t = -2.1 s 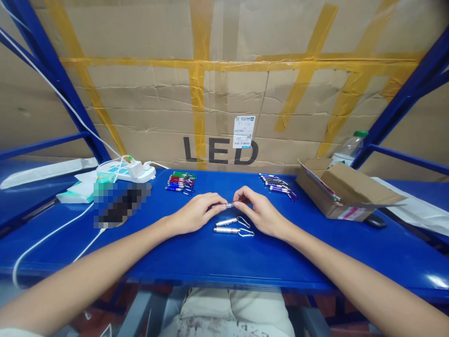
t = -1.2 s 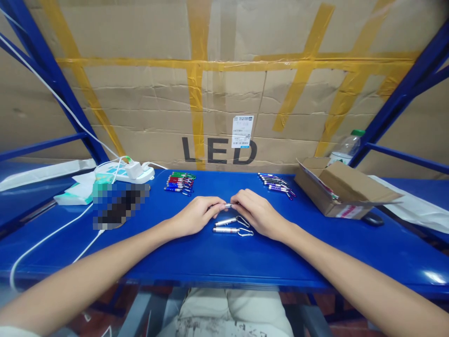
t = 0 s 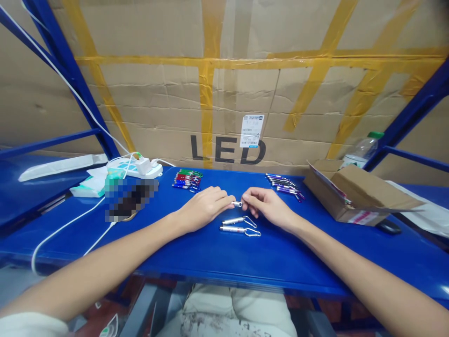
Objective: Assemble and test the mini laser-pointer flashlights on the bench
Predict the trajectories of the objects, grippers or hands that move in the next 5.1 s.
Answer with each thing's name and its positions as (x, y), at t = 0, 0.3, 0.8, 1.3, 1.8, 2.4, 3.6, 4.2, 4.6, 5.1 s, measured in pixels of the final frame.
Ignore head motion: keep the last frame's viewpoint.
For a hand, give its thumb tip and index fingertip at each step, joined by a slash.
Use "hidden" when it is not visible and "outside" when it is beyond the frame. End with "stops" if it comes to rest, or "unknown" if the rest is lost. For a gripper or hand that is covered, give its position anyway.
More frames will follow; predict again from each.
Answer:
right hand: (241, 196)/(245, 206) (250, 199)/(239, 196) (247, 203)/(247, 205) (244, 200)/(243, 198) (239, 206)/(234, 207) (240, 207)/(237, 209) (242, 202)/(238, 204) (243, 203)/(237, 204) (243, 203)/(238, 207) (242, 201)/(243, 207)

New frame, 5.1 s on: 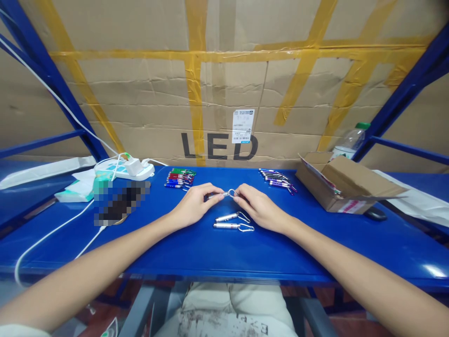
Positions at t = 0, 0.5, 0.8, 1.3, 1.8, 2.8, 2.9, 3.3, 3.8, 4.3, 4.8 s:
silver mini laser pointer: (222, 195) (225, 201) (228, 207) (226, 208) (221, 203) (220, 202) (220, 202) (220, 201) (225, 203) (229, 200) (235, 193)
silver mini laser pointer: (227, 217) (227, 217) (227, 217) (227, 213) (221, 207) (219, 205) (220, 206) (220, 205) (225, 206) (230, 205) (229, 200)
silver mini laser pointer: (226, 225) (226, 225) (226, 225) (227, 220) (221, 210) (219, 209) (220, 208) (222, 210) (226, 210) (231, 211) (231, 206)
small metal carabiner clip: (232, 193) (237, 199) (240, 202) (243, 207) (237, 204) (236, 203) (237, 204) (237, 203) (240, 204) hidden hidden
left hand: (225, 195)/(227, 195) (226, 202)/(226, 203) (226, 208)/(228, 207) (230, 223)/(233, 206) (226, 211)/(225, 204) (224, 212)/(225, 203) (224, 211)/(224, 202) (220, 212)/(222, 199) (224, 214)/(223, 200) (217, 180)/(220, 185) (202, 163)/(214, 173)
right hand: (235, 197)/(237, 203) (240, 192)/(247, 204) (245, 197)/(250, 207) (241, 193)/(249, 201) (241, 198)/(241, 205) (234, 209)/(233, 208) (232, 214)/(233, 204) (237, 208)/(235, 206) (231, 211)/(230, 206) (232, 211)/(231, 211) (236, 195)/(234, 192)

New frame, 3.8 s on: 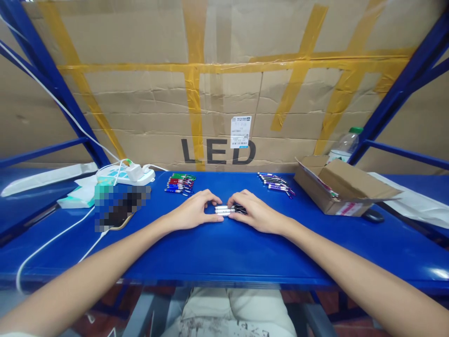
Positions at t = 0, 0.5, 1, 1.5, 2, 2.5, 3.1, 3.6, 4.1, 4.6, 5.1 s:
silver mini laser pointer: (224, 207) (229, 204) (234, 198) (237, 198) (237, 204) (240, 201) (239, 201) (240, 203) (240, 200) (242, 199) (240, 206)
left hand: (224, 219)/(222, 204) (216, 185)/(219, 189) (202, 168)/(213, 178) (189, 163)/(212, 173) (191, 165)/(215, 175) (193, 165)/(214, 173) (197, 167)/(216, 176) stops
right hand: (230, 215)/(229, 210) (232, 215)/(230, 215) (235, 199)/(233, 196) (236, 201)/(229, 202) (234, 207)/(231, 211) (237, 204)/(237, 210) (237, 203)/(235, 208) (236, 204)/(235, 210) (238, 202)/(236, 207) (239, 201)/(237, 206) (236, 209)/(235, 214)

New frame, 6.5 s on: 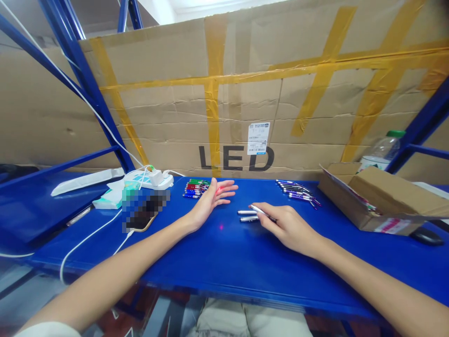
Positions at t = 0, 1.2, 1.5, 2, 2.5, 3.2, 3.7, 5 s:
silver mini laser pointer: (258, 210) (254, 213) (256, 211) (257, 210) (254, 212) (251, 219) (261, 204) (253, 215)
right hand: (257, 214)/(248, 213) (255, 217)/(244, 211) (258, 215)/(246, 207) (258, 213)/(246, 206) (256, 217)/(244, 211) (253, 220)/(240, 216) (261, 206)/(250, 200) (255, 218)/(243, 214)

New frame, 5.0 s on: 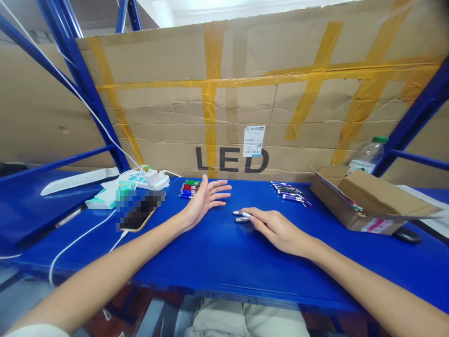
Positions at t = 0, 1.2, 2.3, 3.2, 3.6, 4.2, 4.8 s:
silver mini laser pointer: (248, 215) (250, 246) stops
silver mini laser pointer: (242, 220) (242, 220) (253, 217) stops
right hand: (249, 218)/(238, 215) (247, 223)/(243, 222) (253, 220)/(250, 219) (255, 219)/(250, 217) (254, 218)/(249, 216) (250, 222)/(244, 219) (251, 220)/(246, 219)

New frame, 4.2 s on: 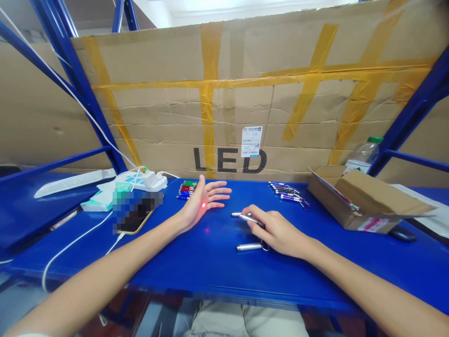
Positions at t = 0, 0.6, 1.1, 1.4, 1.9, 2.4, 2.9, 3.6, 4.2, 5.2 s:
right hand: (249, 223)/(243, 220) (250, 221)/(244, 219) (248, 224)/(243, 222) (250, 212)/(245, 210) (249, 217)/(243, 218) (250, 215)/(247, 218) (249, 220)/(246, 223) (247, 222)/(241, 223) (248, 219)/(243, 217) (246, 223)/(246, 226)

